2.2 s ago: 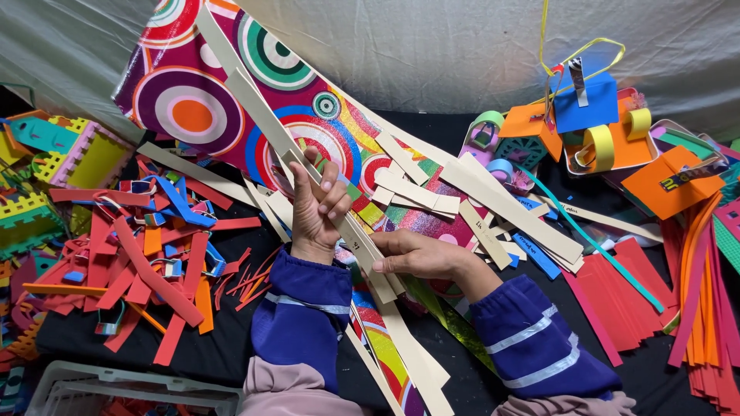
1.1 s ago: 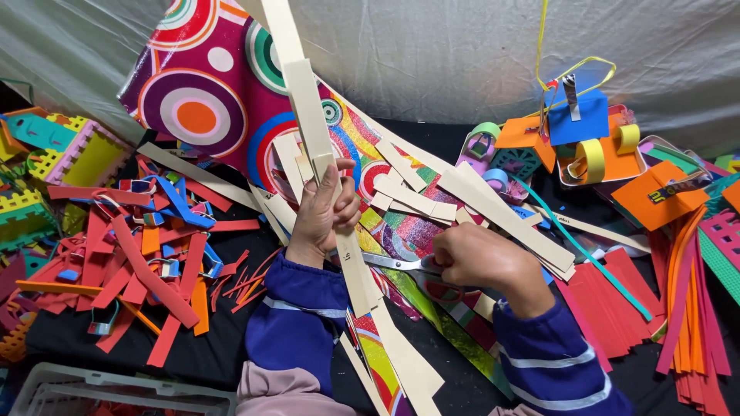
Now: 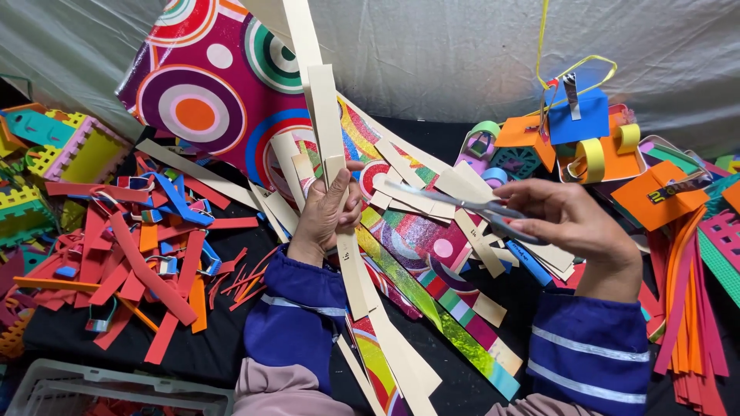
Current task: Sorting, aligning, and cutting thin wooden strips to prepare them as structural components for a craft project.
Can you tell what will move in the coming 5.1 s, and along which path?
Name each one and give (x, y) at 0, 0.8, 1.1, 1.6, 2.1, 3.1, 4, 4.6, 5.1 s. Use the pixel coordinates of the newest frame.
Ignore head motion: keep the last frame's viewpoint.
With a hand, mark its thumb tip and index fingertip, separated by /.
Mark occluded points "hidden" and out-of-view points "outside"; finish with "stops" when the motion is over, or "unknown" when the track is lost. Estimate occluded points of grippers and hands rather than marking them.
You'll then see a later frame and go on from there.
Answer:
scissors: (476, 208) (470, 180) (483, 159) (471, 170) (433, 201) (433, 204) (427, 206) (429, 206) (459, 221)
long cream strip: (310, 60) (379, 70) (415, 93) (433, 103) (392, 127) (388, 136) (390, 135) (390, 135) (317, 139)
small bunch of short cream strips: (346, 239) (349, 247) (353, 247) (352, 251) (348, 253) (346, 252) (343, 251) (342, 251) (325, 239)
left hand: (346, 170)/(364, 168) (377, 193)/(377, 208) (398, 212)/(384, 224) (398, 224)/(378, 233) (394, 218)/(383, 222) (397, 215)/(385, 224) (394, 215)/(382, 224) (393, 215)/(382, 222) (347, 179)/(341, 193)
right hand: (513, 227)/(494, 195) (474, 237)/(463, 166) (491, 233)/(487, 154) (491, 239)/(480, 161) (449, 250)/(432, 200) (449, 244)/(434, 200) (442, 250)/(428, 212) (442, 240)/(430, 206) (479, 248)/(463, 221)

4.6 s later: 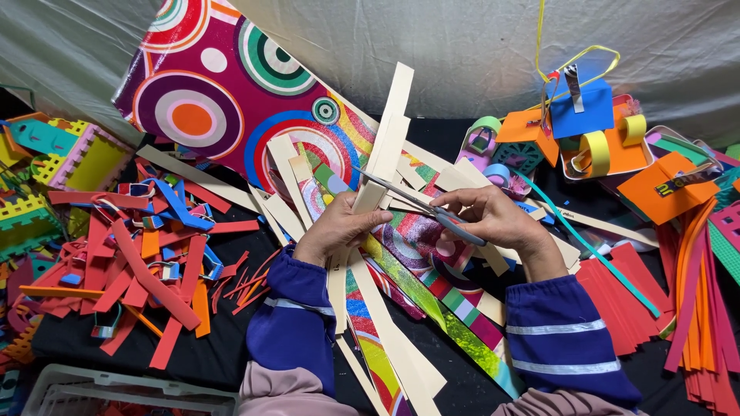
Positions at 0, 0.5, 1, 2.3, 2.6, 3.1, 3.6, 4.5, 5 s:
scissors: (425, 207) (456, 222) (426, 244) (419, 254) stops
long cream strip: (387, 133) (314, 140) (304, 140) (441, 172) (418, 170) (330, 148) (347, 148) (325, 153) (326, 157)
small bunch of short cream strips: (342, 252) (325, 241) (327, 238) (366, 255) (364, 251) (366, 232) (376, 232) (445, 198) (496, 203)
left hand: (393, 215)/(382, 222) (346, 179)/(340, 193) (327, 168)/(335, 186) (424, 242)/(412, 236) (418, 229)/(407, 228) (333, 162)/(363, 163) (363, 171)/(378, 174) (335, 163)/(343, 169) (331, 162)/(341, 168)
right hand: (443, 239)/(431, 204) (481, 246)/(464, 219) (455, 261)/(442, 233) (448, 178)/(448, 163) (438, 185)/(443, 161) (360, 255)/(378, 202) (365, 248)/(384, 198) (432, 199)/(428, 178) (504, 220)/(500, 196)

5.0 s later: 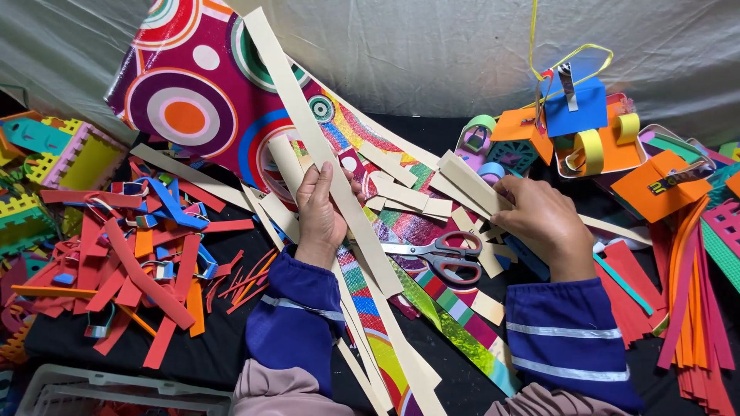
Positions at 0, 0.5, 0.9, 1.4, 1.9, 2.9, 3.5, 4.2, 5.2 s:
long cream strip: (321, 156) (307, 157) (300, 155) (216, 158) (238, 160) (303, 160) (320, 128) stops
small bunch of short cream strips: (491, 202) (483, 194) (482, 194) (504, 211) stops
long patterned strips with cream backs: (364, 289) (364, 289) (364, 289) (364, 289) (348, 293) (446, 159) (415, 154) (388, 195) (308, 153)
left hand: (327, 161)/(336, 168) (302, 158)/(321, 149) (292, 159)/(310, 145) (217, 168)/(224, 140) (245, 174)/(248, 143) (312, 174)/(287, 141) (363, 178)/(351, 155) (385, 188)/(398, 181) (325, 162)/(339, 153)
right hand: (499, 219)/(496, 195) (500, 218)/(503, 196) (498, 219)/(502, 196) (428, 244)/(431, 230) (349, 319)/(347, 275) (451, 181)/(446, 147) (421, 199)/(422, 161) (393, 206)/(387, 175) (365, 274)/(371, 205)

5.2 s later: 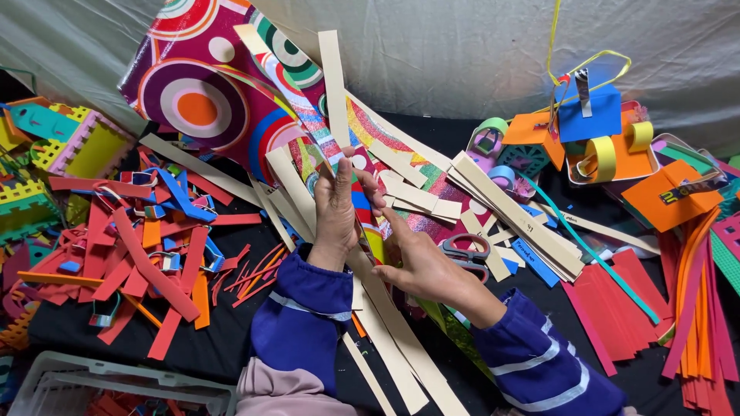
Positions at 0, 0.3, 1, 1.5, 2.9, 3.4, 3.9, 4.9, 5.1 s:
thick stack of short cream strips: (515, 223) (515, 223) (515, 223) (515, 223) (501, 204) (508, 206) (508, 206) (376, 223) (376, 224)
long patterned strips with cream backs: (330, 150) (331, 147) (294, 142) (307, 156) (323, 157) (325, 156) (323, 159) (330, 137) (331, 133)
left hand: (340, 160)/(354, 152) (352, 165)/(361, 155) (325, 157)/(326, 145) (318, 154)/(322, 153) (334, 157)/(341, 148) (336, 158)/(342, 149) (334, 158)/(342, 149) (345, 178)/(353, 153) (385, 179)/(367, 155)
right hand: (375, 273)/(383, 205) (378, 265)/(386, 200) (388, 261)/(377, 219) (392, 267)/(365, 270) (505, 229)/(517, 217) (508, 224)/(519, 216) (511, 227)/(521, 224) (370, 245)/(383, 235) (367, 243)/(385, 231)

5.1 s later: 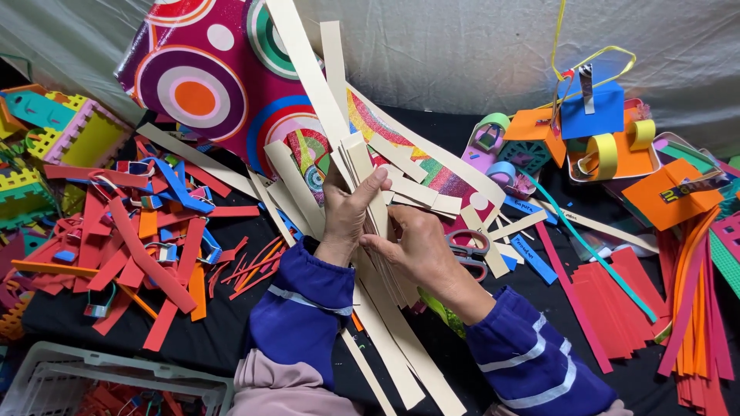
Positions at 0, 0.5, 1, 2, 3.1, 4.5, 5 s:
thick stack of short cream strips: (376, 217) (427, 183) (419, 198) (377, 203) (338, 189) (403, 218) (368, 209)
long patterned strips with cream backs: (332, 125) (414, 89) (396, 101) (306, 103) (287, 88) (402, 132) (310, 119)
left hand: (385, 172)/(367, 148) (474, 223)/(441, 142) (455, 236)/(435, 151) (406, 197)/(382, 142) (344, 179)/(355, 154) (451, 242)/(445, 217) (396, 206)/(390, 175)
right hand: (366, 236)/(384, 225) (376, 256)/(385, 225) (385, 252)/(392, 224) (384, 292)/(384, 276) (386, 266)/(369, 255) (398, 257)/(387, 198) (371, 281)/(392, 274)

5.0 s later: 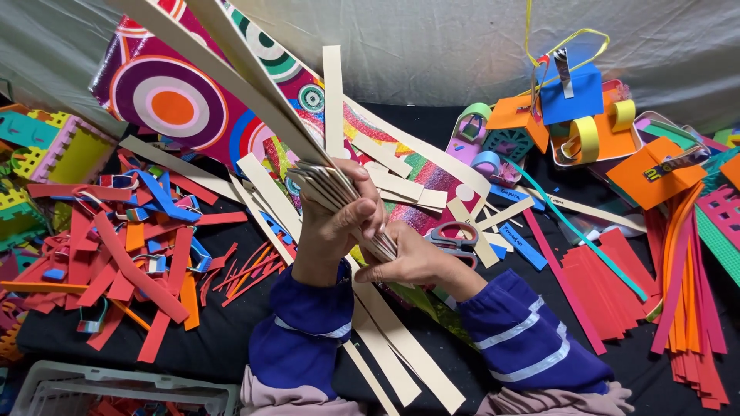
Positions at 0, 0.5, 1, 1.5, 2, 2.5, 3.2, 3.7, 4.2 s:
thick stack of short cream strips: (345, 208) (315, 200) (319, 199) (328, 197) (335, 196) (333, 197) (333, 183) (321, 167) (314, 180)
long patterned strips with cream backs: (283, 121) (238, 121) (238, 116) (265, 111) (266, 112) (268, 114) (293, 76) (269, 77) (267, 97)
left hand: (373, 203)/(365, 172) (306, 183)/(313, 150) (324, 190)/(323, 157) (323, 152)/(327, 142) (331, 152)/(329, 142) (331, 153)/(330, 142) (347, 182)/(345, 137) (368, 163)/(349, 146) (305, 153)/(318, 147)
right hand: (358, 280)/(379, 271) (396, 265)/(360, 233) (364, 281)/(352, 269) (394, 296)/(363, 220) (385, 278)/(364, 216) (383, 275)/(364, 224) (356, 269)/(375, 288) (356, 237)/(358, 238) (350, 246)/(344, 241)

